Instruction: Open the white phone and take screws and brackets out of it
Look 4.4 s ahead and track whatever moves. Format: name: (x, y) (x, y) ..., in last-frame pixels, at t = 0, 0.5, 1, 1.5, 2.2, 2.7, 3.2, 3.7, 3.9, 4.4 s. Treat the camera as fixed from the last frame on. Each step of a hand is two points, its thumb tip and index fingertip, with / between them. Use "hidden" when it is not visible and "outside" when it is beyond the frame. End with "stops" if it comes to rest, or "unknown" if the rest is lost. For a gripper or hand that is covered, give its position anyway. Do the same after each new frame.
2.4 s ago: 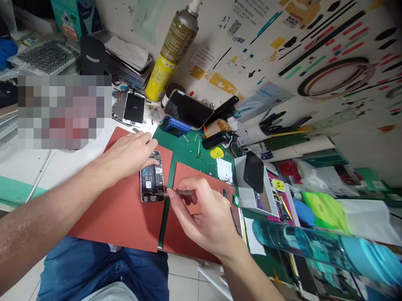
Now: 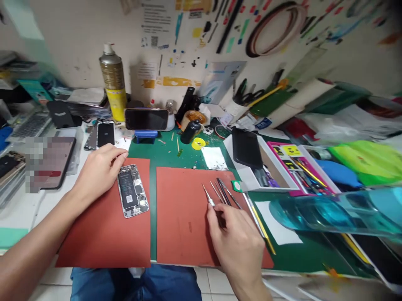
opened white phone with exposed battery: (133, 191) (133, 191) (127, 195) (118, 197) (123, 197) (123, 198) (123, 199) (126, 199) (126, 199) (123, 200)
left hand: (127, 155)/(129, 159) (108, 206)/(113, 189) (108, 208)/(109, 188) (123, 217)/(122, 190) (129, 212)/(127, 192) (127, 213)/(126, 192) (129, 213)/(128, 192) (131, 214)/(131, 194) (132, 214)/(131, 194) (122, 220)/(128, 193)
right hand: (212, 207)/(210, 210) (142, 199)/(143, 196) (130, 202)/(130, 209) (132, 216)/(129, 216) (140, 216)/(128, 211) (141, 217)/(128, 212) (140, 216)/(126, 212) (137, 211)/(130, 216) (138, 210)/(132, 217) (133, 214)/(133, 208)

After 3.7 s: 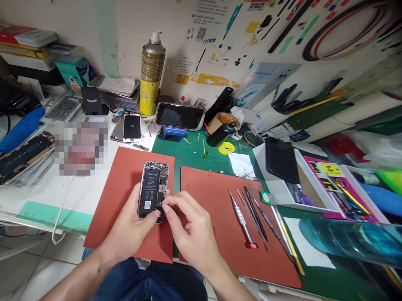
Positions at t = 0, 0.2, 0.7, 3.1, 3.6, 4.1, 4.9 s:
long metal tweezers: (251, 218) (251, 218) (251, 218) (281, 210) (244, 227) (188, 254) (172, 238)
left hand: (163, 207)/(159, 186) (164, 207)/(160, 187) (154, 212)/(157, 186) unknown
right hand: (168, 205)/(160, 208) (168, 204)/(162, 210) (164, 208)/(163, 202) (274, 220)/(267, 220) unknown

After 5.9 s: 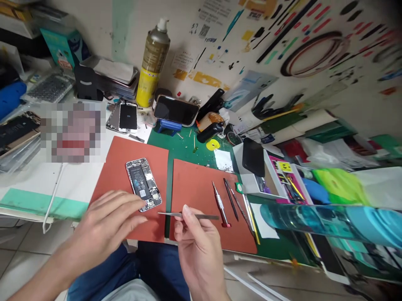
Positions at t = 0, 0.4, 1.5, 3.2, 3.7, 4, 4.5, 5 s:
long metal tweezers: (190, 216) (202, 227) outside (265, 203) hidden hidden hidden hidden
left hand: (140, 214)/(147, 204) (169, 226)/(173, 228) unknown
right hand: (182, 207)/(179, 216) (199, 219)/(191, 225) outside (271, 211)/(261, 211) (245, 187)/(237, 182) (242, 182)/(235, 181) (231, 185)/(232, 188) (168, 196)/(162, 191)

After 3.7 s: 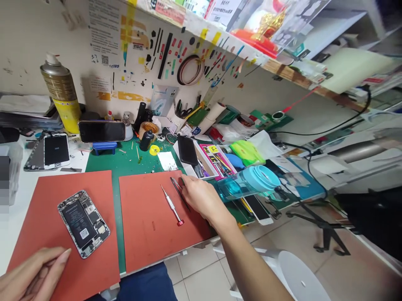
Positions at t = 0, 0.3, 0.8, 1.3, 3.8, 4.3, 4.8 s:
opened white phone with exposed battery: (83, 223) (83, 223) (83, 223) (86, 228) (88, 232) (85, 257) (86, 260)
long metal tweezers: hidden hidden hidden hidden (209, 214) (194, 229) (162, 259)
right hand: (188, 186)/(182, 184) (186, 182)/(182, 182) (172, 191)/(176, 192) (110, 233)/(107, 227) (209, 212)/(212, 216) unknown

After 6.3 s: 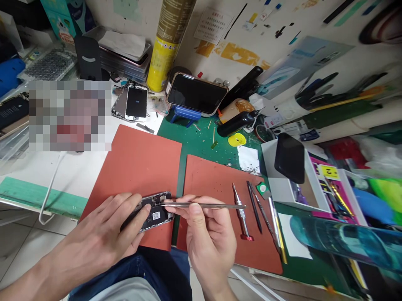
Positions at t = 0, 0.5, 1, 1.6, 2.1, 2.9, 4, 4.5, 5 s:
opened white phone with exposed battery: (148, 212) (147, 213) (148, 213) (148, 214) (148, 214) (147, 211) hidden hidden (144, 187)
long metal tweezers: (203, 206) (203, 206) (202, 210) (198, 201) (191, 194) (210, 192) outside (312, 227) (296, 248)
left hand: (135, 227)/(148, 208) (136, 228)/(149, 209) (137, 227)/(148, 209) (137, 229)/(148, 211) (137, 228)/(147, 210) (133, 219)/(147, 205) unknown
right hand: (195, 203)/(191, 203) (192, 204)/(188, 203) (190, 208)/(186, 206) (191, 198)/(185, 200) (188, 191)/(182, 196) (205, 199)/(196, 198) outside/(387, 291) (327, 252)/(313, 236) (203, 259)/(202, 254)

